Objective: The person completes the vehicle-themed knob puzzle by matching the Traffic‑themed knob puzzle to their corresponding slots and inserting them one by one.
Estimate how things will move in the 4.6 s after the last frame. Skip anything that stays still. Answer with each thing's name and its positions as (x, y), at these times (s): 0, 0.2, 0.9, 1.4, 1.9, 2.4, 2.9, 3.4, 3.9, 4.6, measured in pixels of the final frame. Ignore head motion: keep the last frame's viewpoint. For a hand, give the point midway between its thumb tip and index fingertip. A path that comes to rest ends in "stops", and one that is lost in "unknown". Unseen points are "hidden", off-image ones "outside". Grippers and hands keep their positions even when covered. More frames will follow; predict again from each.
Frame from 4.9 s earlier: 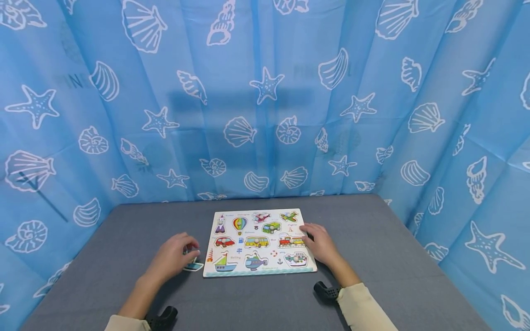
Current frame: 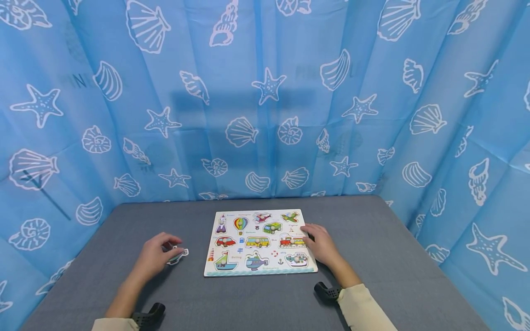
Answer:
blue submarine puzzle piece: (175, 257) (175, 256) (175, 256) (177, 254) (190, 250) (211, 253) (230, 257) (250, 262) (257, 263) (258, 263)
left hand: (186, 248) (184, 250) (180, 255) (182, 254) (195, 248) (216, 250) (236, 255) (255, 260) (261, 260) (263, 260)

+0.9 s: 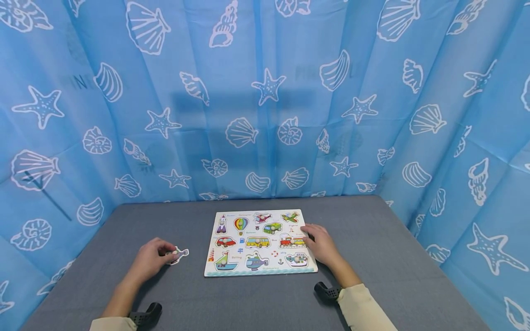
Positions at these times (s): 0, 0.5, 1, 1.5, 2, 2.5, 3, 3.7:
blue submarine puzzle piece: (176, 257) (177, 254) (190, 251) (211, 253) (230, 257) (250, 262) (257, 263) (258, 263)
left hand: (181, 256) (182, 254) (195, 249) (216, 250) (236, 255) (255, 260) (261, 260) (263, 260)

